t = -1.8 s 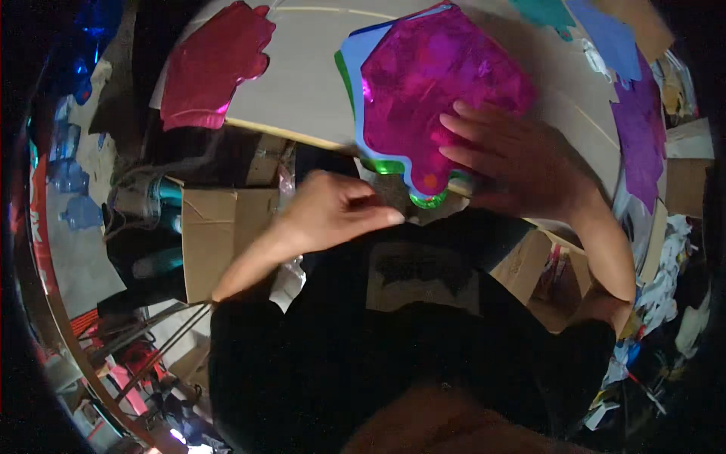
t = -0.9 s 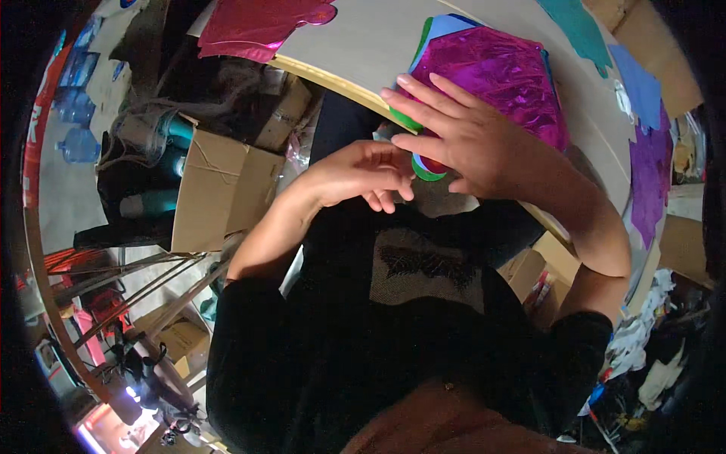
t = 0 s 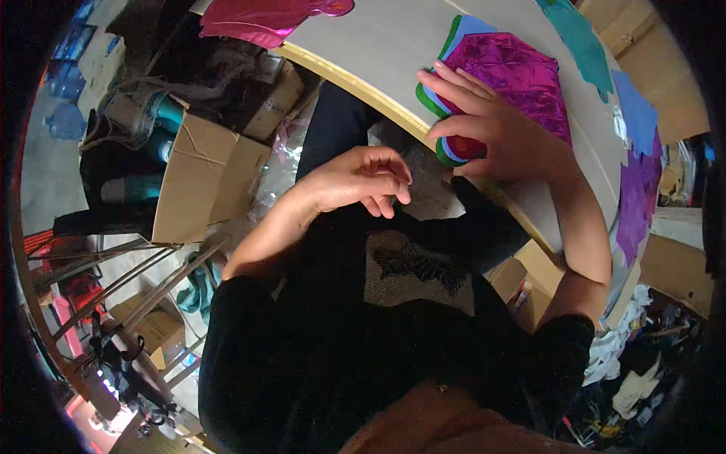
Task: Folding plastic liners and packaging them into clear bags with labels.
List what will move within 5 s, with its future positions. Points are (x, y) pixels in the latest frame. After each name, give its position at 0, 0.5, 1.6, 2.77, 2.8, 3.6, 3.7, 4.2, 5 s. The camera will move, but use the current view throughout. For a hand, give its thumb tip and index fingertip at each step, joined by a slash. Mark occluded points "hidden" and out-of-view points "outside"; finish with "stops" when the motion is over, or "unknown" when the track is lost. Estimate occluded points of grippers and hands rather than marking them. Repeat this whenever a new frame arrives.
stack of foil liners with magenta top sheet: (499, 93) (497, 101) (484, 123) (484, 123) (486, 124) (481, 133) (479, 132) (490, 114) (493, 103)
right hand: (463, 170)/(439, 137) (510, 111)/(503, 65) (535, 109)/(543, 83) (535, 110)/(544, 85) (536, 110)/(545, 84) (538, 111)/(548, 93) (537, 111)/(548, 92) (483, 217)/(475, 146) (452, 169)/(441, 151)

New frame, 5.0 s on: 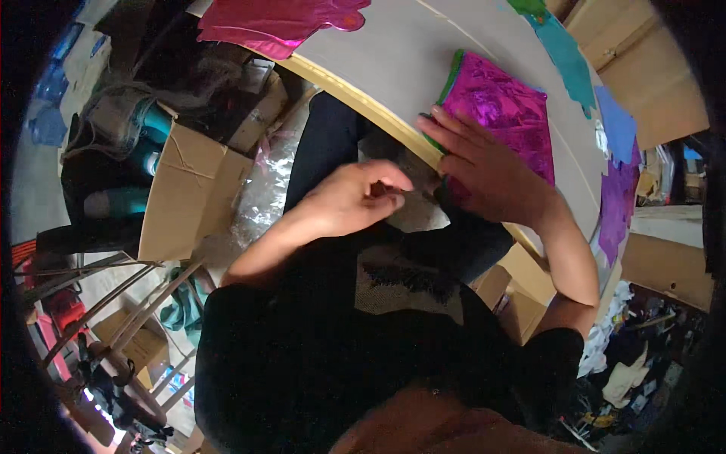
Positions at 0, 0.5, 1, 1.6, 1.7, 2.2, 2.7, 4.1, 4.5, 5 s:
stack of foil liners with magenta top sheet: (497, 127) (495, 139) (495, 139) (493, 140) (494, 141) (487, 146) (486, 150) (494, 129) (511, 133) (483, 128)
left hand: (398, 202)/(409, 187) (446, 88)/(461, 55) (459, 84)/(469, 52) (462, 81)/(463, 49) (460, 84)/(463, 51) (510, 85)/(524, 69) (513, 88)/(531, 76) (468, 179)/(466, 182) (478, 122)/(470, 141) (447, 158)/(427, 165)
right hand: (456, 188)/(448, 171) (544, 190)/(567, 157) (535, 191)/(554, 151) (541, 159)/(553, 123) (541, 151)/(550, 116) (542, 134)/(546, 105) (534, 130)/(540, 100) (482, 203)/(458, 142) (542, 136)/(503, 106) (477, 201)/(464, 143)

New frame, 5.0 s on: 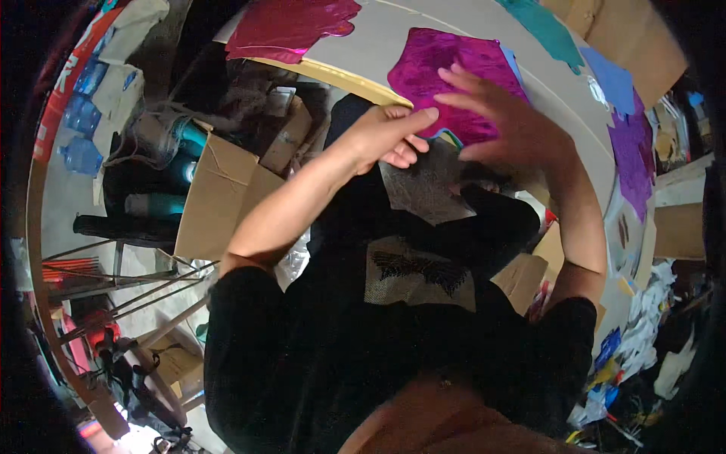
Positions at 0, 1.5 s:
left hand: (433, 113)/(424, 131) (415, 137)/(421, 144)
right hand: (473, 152)/(443, 97) (446, 150)/(417, 112)

